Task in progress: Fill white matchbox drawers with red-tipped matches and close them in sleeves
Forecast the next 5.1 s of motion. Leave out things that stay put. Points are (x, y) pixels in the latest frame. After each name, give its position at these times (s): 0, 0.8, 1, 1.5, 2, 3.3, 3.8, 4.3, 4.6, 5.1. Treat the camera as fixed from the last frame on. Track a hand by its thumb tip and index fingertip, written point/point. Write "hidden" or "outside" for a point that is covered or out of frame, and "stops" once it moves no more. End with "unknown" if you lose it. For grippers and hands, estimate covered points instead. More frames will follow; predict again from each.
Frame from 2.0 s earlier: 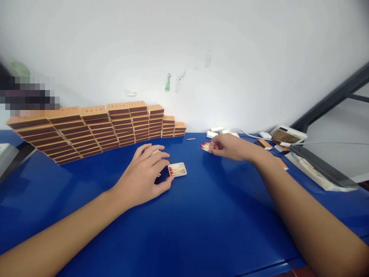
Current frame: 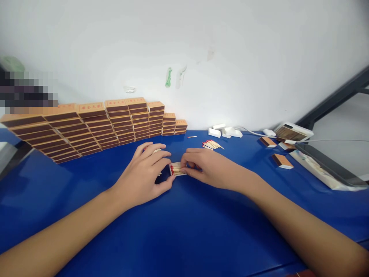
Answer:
red-tipped match: hidden (206, 150) (206, 150) (203, 150) (179, 168) hidden hidden hidden hidden hidden
red-tipped match: hidden hidden hidden hidden hidden (201, 151) (201, 150) (179, 167) hidden hidden
right hand: (185, 169)/(186, 172) (209, 149)/(211, 151) (208, 150)/(210, 151) (204, 149)/(208, 152) (184, 165)/(185, 168) (199, 151)/(201, 153) (204, 150)/(205, 153) (184, 166)/(185, 169) (192, 156)/(193, 158) (209, 145)/(211, 149)

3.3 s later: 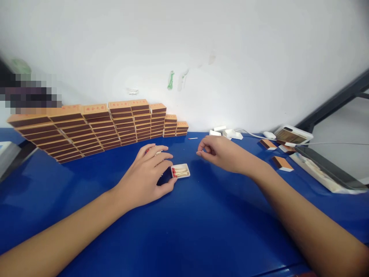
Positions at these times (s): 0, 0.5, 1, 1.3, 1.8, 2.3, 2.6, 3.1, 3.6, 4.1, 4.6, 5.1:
red-tipped match: (202, 152) (202, 151) (180, 168) hidden hidden hidden hidden hidden hidden hidden hidden hidden
right hand: (200, 152)/(202, 154) (205, 152)/(206, 155) (185, 167)/(187, 170) (193, 157)/(194, 159) (210, 146)/(212, 150) (212, 145)/(214, 148) (213, 146)/(215, 149) (211, 146)/(212, 150) (212, 146)/(213, 151) (213, 146)/(214, 152) (213, 148)/(206, 149) (213, 148)/(204, 148)

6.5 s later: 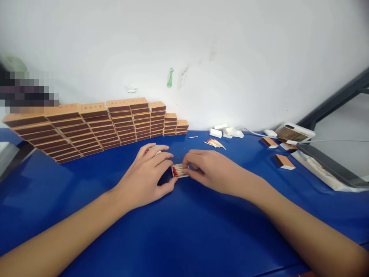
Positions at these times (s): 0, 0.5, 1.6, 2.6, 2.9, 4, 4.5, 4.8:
red-tipped match: hidden hidden (203, 145) (198, 152) (197, 153) (180, 169) hidden hidden
right hand: (187, 169)/(188, 172) (211, 144)/(211, 145) (205, 144)/(205, 147) (200, 146)/(201, 148) (200, 150)/(199, 154) (183, 168)/(182, 171) (188, 167)/(187, 170) (184, 167)/(185, 170)

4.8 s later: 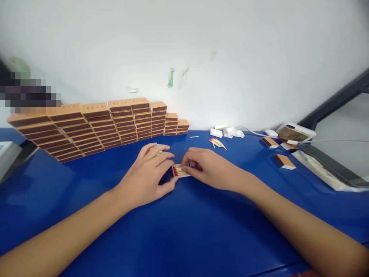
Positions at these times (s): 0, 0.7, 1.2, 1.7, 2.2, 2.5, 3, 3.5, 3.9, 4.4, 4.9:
red-tipped match: (194, 137) (194, 137) (192, 137) (192, 140) (180, 168) hidden hidden hidden hidden hidden hidden
right hand: (184, 167)/(185, 170) (196, 152)/(196, 156) (193, 137)/(193, 135) (196, 139)/(197, 142) (184, 163)/(183, 168) (185, 162)/(184, 166) (183, 163)/(184, 167) (185, 163)/(184, 166) (186, 163)/(188, 163) (197, 145)/(201, 149) (213, 143)/(216, 145)

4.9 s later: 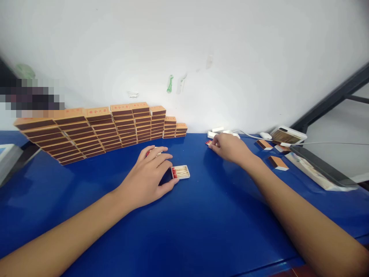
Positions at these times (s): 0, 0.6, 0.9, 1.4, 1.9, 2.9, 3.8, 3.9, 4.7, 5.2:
red-tipped match: hidden (207, 145) (207, 145) (190, 154) (183, 171) (183, 171) (183, 171) (183, 171) hidden hidden
red-tipped match: hidden hidden hidden hidden hidden (207, 146) (207, 146) (207, 146) (180, 168) hidden
right hand: (211, 145)/(214, 148) (211, 144)/(213, 147) (210, 145)/(211, 147) (193, 152)/(196, 156) (196, 150)/(197, 152) (209, 145)/(212, 149) (210, 146)/(212, 147) (210, 145)/(211, 145) (184, 167)/(184, 169) (189, 167)/(192, 171)

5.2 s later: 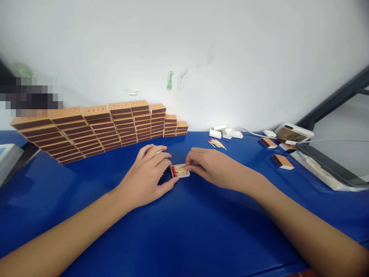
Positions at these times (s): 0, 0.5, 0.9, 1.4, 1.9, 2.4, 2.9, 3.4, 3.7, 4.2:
right hand: (190, 166)/(192, 170) (187, 169)/(189, 174) (189, 170)/(190, 174) (187, 166)/(188, 169) (185, 166)/(185, 170) (214, 143)/(216, 146) (217, 141)/(216, 144) (217, 140)/(217, 144) (215, 141)/(217, 146) (213, 139)/(216, 145)

